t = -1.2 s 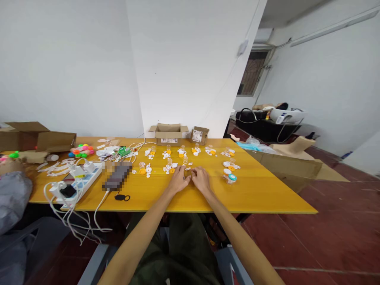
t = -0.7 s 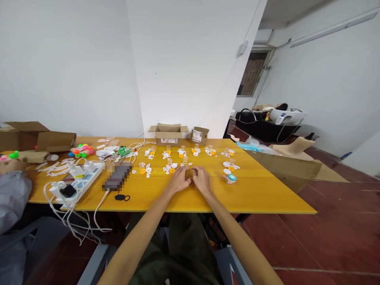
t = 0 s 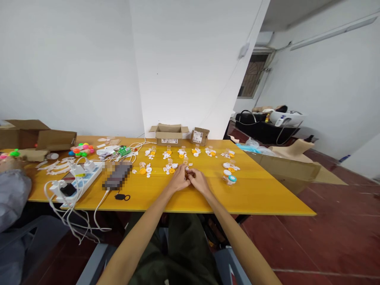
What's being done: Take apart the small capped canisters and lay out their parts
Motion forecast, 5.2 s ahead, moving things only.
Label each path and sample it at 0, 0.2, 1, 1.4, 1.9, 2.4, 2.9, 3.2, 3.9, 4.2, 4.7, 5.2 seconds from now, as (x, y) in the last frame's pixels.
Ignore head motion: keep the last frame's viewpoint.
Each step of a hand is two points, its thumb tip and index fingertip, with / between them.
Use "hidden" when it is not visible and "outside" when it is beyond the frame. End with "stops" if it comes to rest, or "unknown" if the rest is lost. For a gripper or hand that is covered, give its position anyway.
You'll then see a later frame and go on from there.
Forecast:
small white canister cap: hidden hidden (188, 170) (186, 171) (187, 170) (196, 173) hidden hidden hidden hidden hidden hidden
right hand: (189, 176)/(184, 175) (185, 176)/(182, 177) (184, 171)/(185, 170) (184, 171)/(184, 171) (185, 171)/(184, 170) (193, 173)/(192, 171) (187, 173)/(185, 175) (187, 173)/(184, 175) (187, 175)/(184, 177) (189, 175)/(184, 176) (188, 175)/(185, 177) (191, 173)/(188, 174)

